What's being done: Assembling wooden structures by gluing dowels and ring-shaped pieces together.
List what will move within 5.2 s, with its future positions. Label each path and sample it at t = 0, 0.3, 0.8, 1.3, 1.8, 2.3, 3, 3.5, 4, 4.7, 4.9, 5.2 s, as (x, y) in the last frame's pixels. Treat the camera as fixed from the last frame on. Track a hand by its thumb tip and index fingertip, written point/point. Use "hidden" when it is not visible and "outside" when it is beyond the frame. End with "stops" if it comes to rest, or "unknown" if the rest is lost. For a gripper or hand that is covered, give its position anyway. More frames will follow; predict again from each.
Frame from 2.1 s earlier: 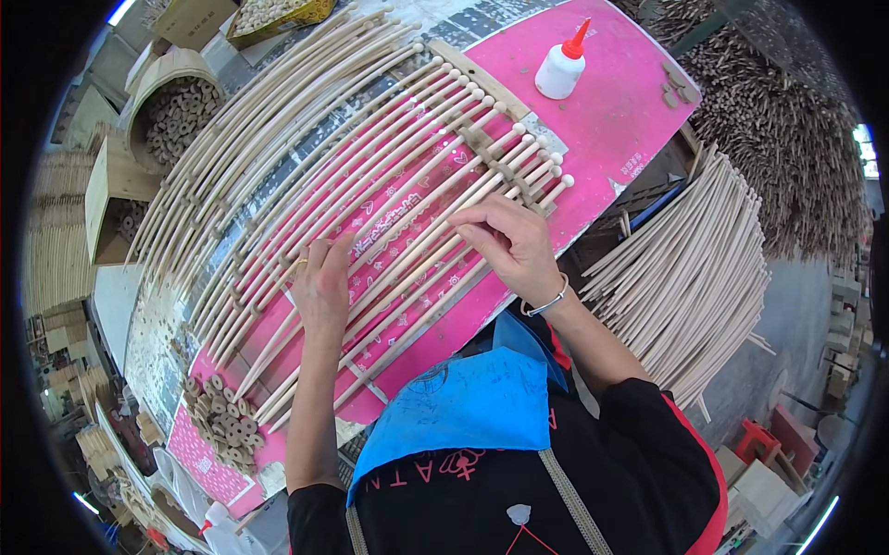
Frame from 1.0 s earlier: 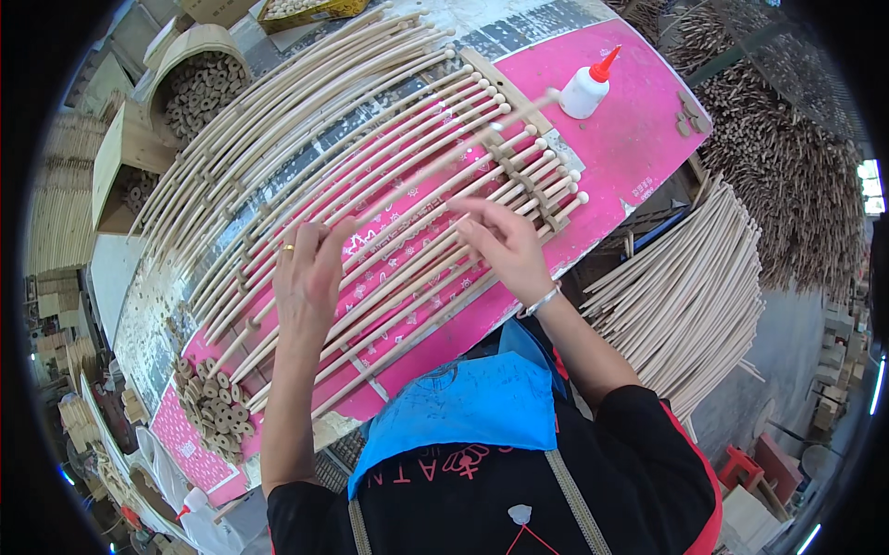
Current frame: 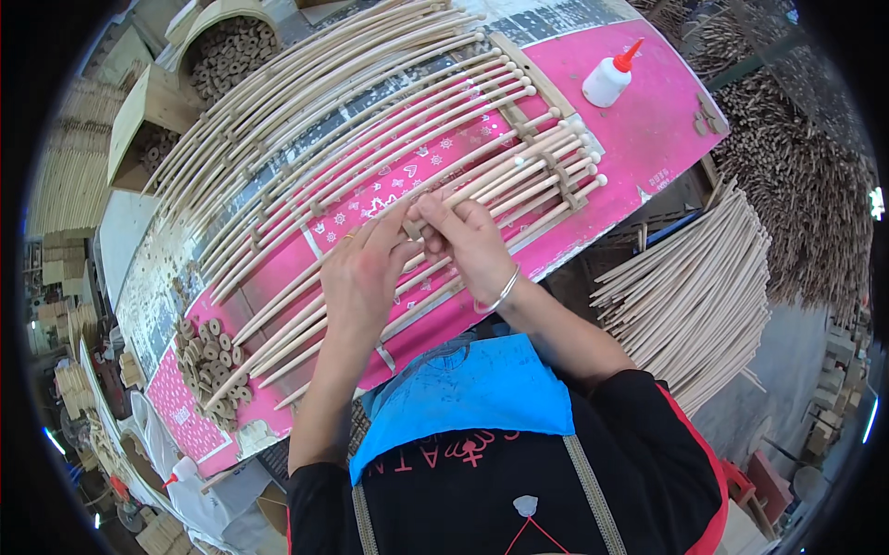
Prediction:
ball-tipped wooden dowel with ring: (400, 233) (405, 240) (391, 253) (393, 244) (392, 239) (395, 227) (401, 206) (384, 212) stops
ball-tipped wooden dowel with ring: hidden hidden hidden hidden hidden (373, 169) (373, 169) (371, 170) (392, 192) (386, 233) (381, 237) (379, 244)
left hand: (404, 249)/(401, 199) (391, 259)/(391, 206) (360, 283)/(366, 251) (357, 276)/(362, 247) (355, 269)/(364, 241) (372, 246)/(382, 222) (402, 211)/(410, 188) (354, 194)/(360, 169) (348, 221)/(369, 192) (334, 279)/(332, 263) (374, 247)/(371, 226) (368, 261)/(364, 224)
right hand: (426, 198)/(407, 219) (419, 231)/(404, 218) (503, 172)/(484, 161) (517, 179)/(498, 165) (514, 177)/(496, 161) (528, 171)/(528, 176) (555, 170)/(547, 170) (557, 174)/(541, 173) (461, 165)/(438, 169) (446, 179)/(425, 194) (406, 210)/(386, 220) (400, 227)/(384, 209)

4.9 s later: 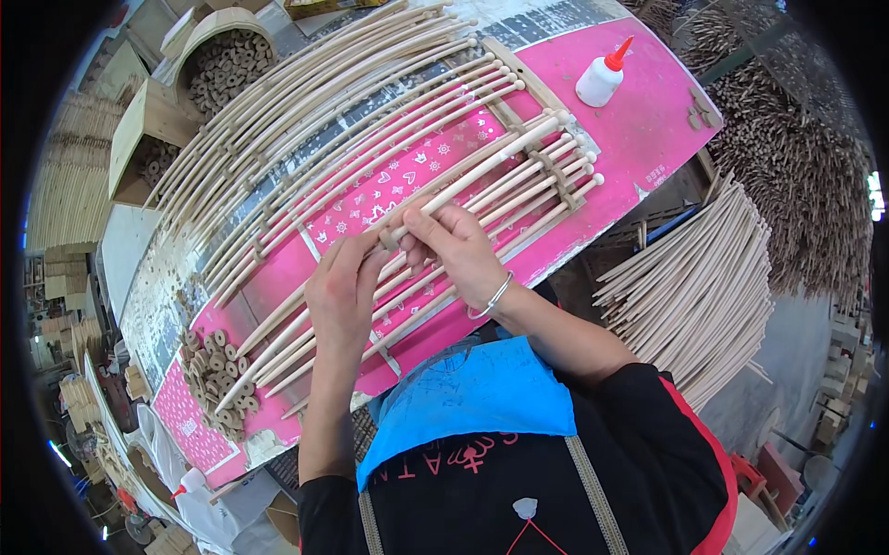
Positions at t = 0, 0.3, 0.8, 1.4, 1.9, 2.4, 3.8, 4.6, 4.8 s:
ball-tipped wooden dowel with ring: (385, 243) (381, 251) (373, 262) (378, 246) (390, 194) (389, 201) (372, 203) stops
ball-tipped wooden dowel with ring: hidden hidden hidden hidden (383, 153) (383, 153) (363, 176) (377, 216) (376, 218)
left hand: (378, 253)/(375, 233) (372, 267)/(367, 230) (355, 285)/(358, 264) (361, 260)/(365, 240) (403, 181)/(407, 170) (401, 184)/(403, 164) (351, 186)/(358, 171) (273, 310)/(261, 281) (278, 315)/(266, 282)
right hand: (409, 216)/(389, 226) (402, 233)/(387, 216) (477, 175)/(461, 169) (486, 177)/(484, 179) (540, 161)/(535, 158) (536, 164)/(524, 160) (493, 142)/(485, 132) (504, 125)/(479, 137) (497, 132)/(472, 144)

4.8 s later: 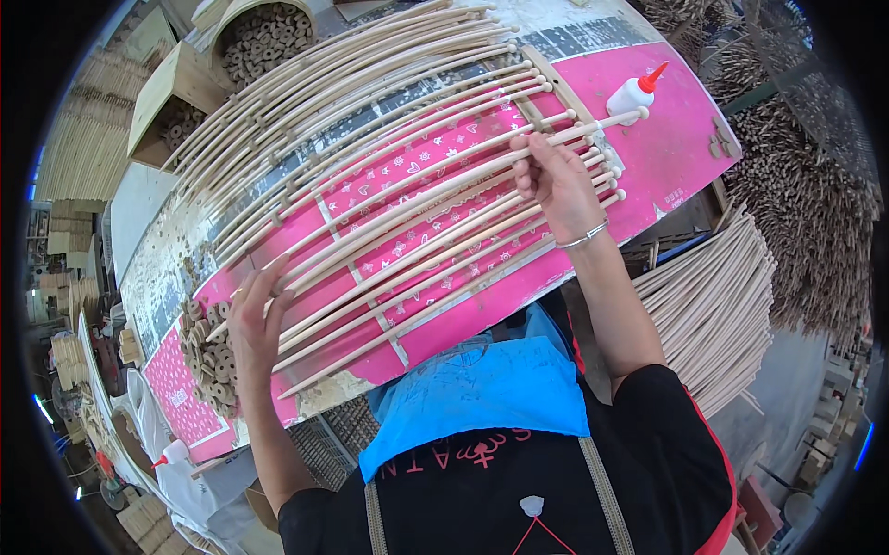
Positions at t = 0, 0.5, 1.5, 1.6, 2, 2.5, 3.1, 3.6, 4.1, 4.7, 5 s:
ball-tipped wooden dowel with ring: (408, 204) (402, 220) (389, 238) (390, 237) (395, 225) (401, 176) (401, 180) (402, 174) (401, 181) (382, 181) (382, 181)
ball-tipped wooden dowel with ring: hidden hidden hidden hidden hidden hidden hidden hidden hidden (379, 154) (367, 197)
left hand: (291, 291)/(283, 256) (396, 240)/(392, 189) (362, 261)/(368, 235) (364, 259)/(368, 234) (365, 244)/(373, 220) (408, 169)/(417, 155) (405, 169)/(412, 149) (413, 174)/(422, 155) (413, 174)/(424, 157) (362, 172)/(375, 152) (355, 212)/(374, 187)
right hand: (533, 137)/(507, 145) (458, 187)/(435, 187) (505, 166)/(493, 162) (505, 168)/(495, 165) (519, 151)/(512, 169) (571, 140)/(555, 153) (570, 146)/(553, 156) (531, 109)/(528, 103) (527, 121)/(527, 115) (511, 148)/(505, 142) (475, 142)/(468, 150)

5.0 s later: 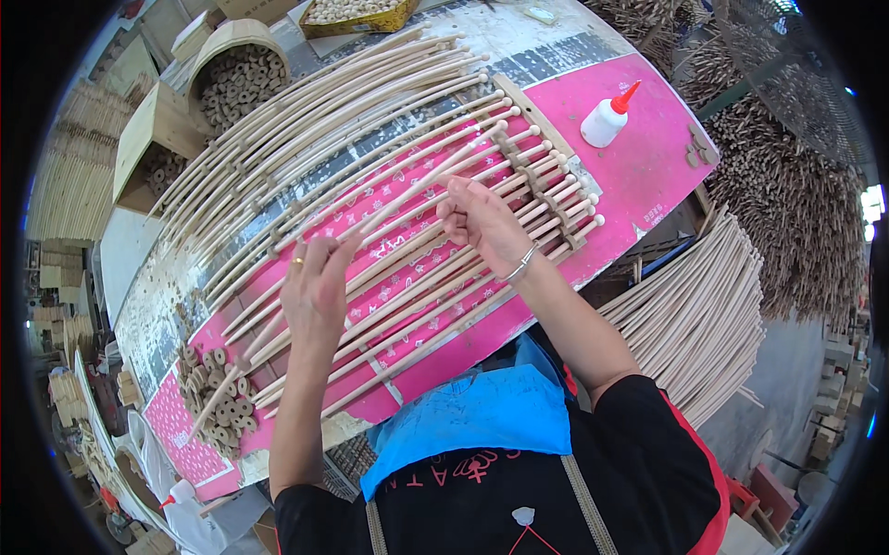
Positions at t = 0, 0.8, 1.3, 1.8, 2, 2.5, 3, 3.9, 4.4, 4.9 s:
ball-tipped wooden dowel with ring: (347, 247) (372, 255) (369, 273) (357, 288) (357, 290) (358, 284) (367, 228) (376, 208) (357, 212) (357, 212)
ball-tipped wooden dowel with ring: hidden hidden hidden hidden hidden hidden hidden (378, 178) (358, 188) (359, 250)
left hand: (337, 262)/(354, 236) (278, 349)/(263, 320) (369, 295)/(357, 265) (340, 317)/(337, 290) (341, 314)/(340, 294) (341, 302)/(341, 285) (360, 232)/(364, 218) (374, 187)/(375, 173) (350, 204)/(363, 183) (273, 333)/(260, 299)
right hand: (449, 184)/(442, 191) (523, 146)/(507, 166) (392, 250)/(378, 261) (447, 214)/(431, 204) (453, 211)/(442, 203) (468, 206)/(461, 211) (527, 166)/(521, 182) (546, 165)/(535, 176) (476, 182)/(461, 180) (508, 150)/(487, 163)

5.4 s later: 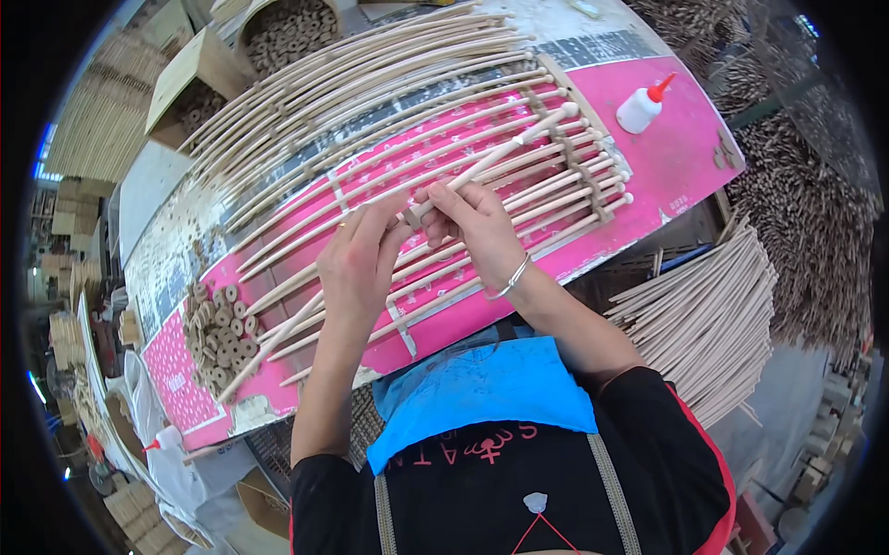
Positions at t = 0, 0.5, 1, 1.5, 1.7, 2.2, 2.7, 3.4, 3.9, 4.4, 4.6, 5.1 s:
ball-tipped wooden dowel with ring: (396, 230) (397, 233) (394, 231) (404, 221) (410, 212) (418, 156) (421, 150) (399, 163) stops
ball-tipped wooden dowel with ring: hidden hidden hidden hidden hidden hidden (381, 161) (381, 161) (381, 161) (381, 161) (379, 164) (401, 166)
left hand: (403, 233)/(397, 202) (384, 246)/(382, 202) (381, 244)/(386, 224) (391, 230)/(397, 211) (396, 222)/(403, 203) (435, 145)/(440, 134) (444, 146)/(448, 135) (533, 168)/(556, 131) (678, 282)/(682, 258) (338, 176)/(340, 160) (339, 177)/(342, 165) (342, 158)/(342, 152)
right hand: (441, 184)/(423, 197) (478, 183)/(463, 175) (512, 169)/(501, 162) (526, 164)/(518, 170) (533, 159)/(525, 168) (581, 147)/(573, 153) (576, 153)/(566, 156) (479, 220)/(462, 226) (377, 290)/(354, 293) (459, 235)/(438, 247) (447, 240)/(428, 248) (431, 244)/(415, 251)

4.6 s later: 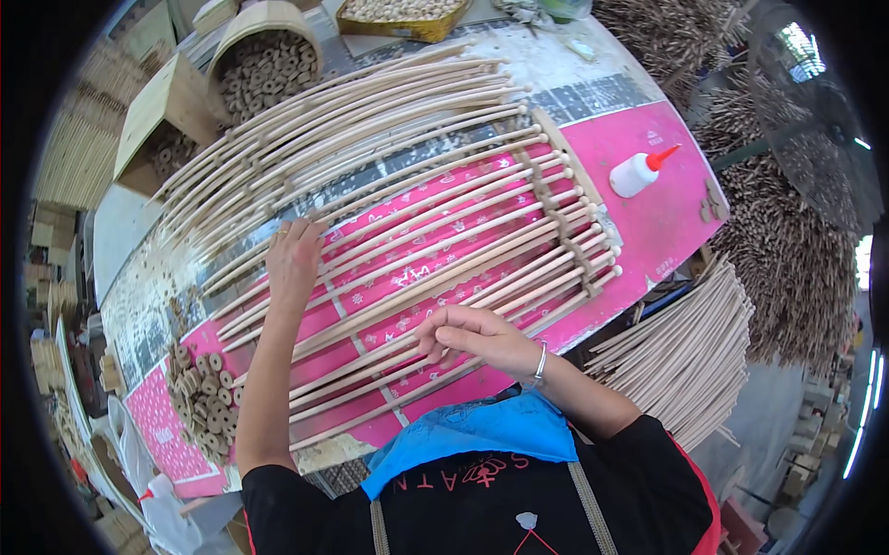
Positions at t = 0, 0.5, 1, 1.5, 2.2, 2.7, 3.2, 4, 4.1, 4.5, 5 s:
ball-tipped wooden dowel with ring: (356, 204) (379, 210) (409, 219) (435, 230) (387, 283) (379, 295) (383, 290) (383, 206) (386, 209) (394, 210) (376, 213)
left hand: (319, 241)/(321, 228) (321, 216)/(320, 210) (319, 290)/(319, 281) (306, 337)/(302, 318) (382, 330)/(388, 295) (359, 336)/(363, 316) (359, 323)/(366, 303) (390, 203)/(394, 191) (395, 202)/(399, 190) (396, 204)/(400, 190) (340, 203)/(347, 185)
right hand: (439, 330)/(419, 334) (422, 329)/(404, 331) (474, 233)/(446, 228) (540, 232)/(508, 245) (473, 284)/(458, 258) (524, 248)/(509, 227) (533, 243)/(519, 240) (567, 219)/(552, 217) (569, 217)/(556, 215) (568, 215)/(555, 215) (536, 232)/(526, 230)

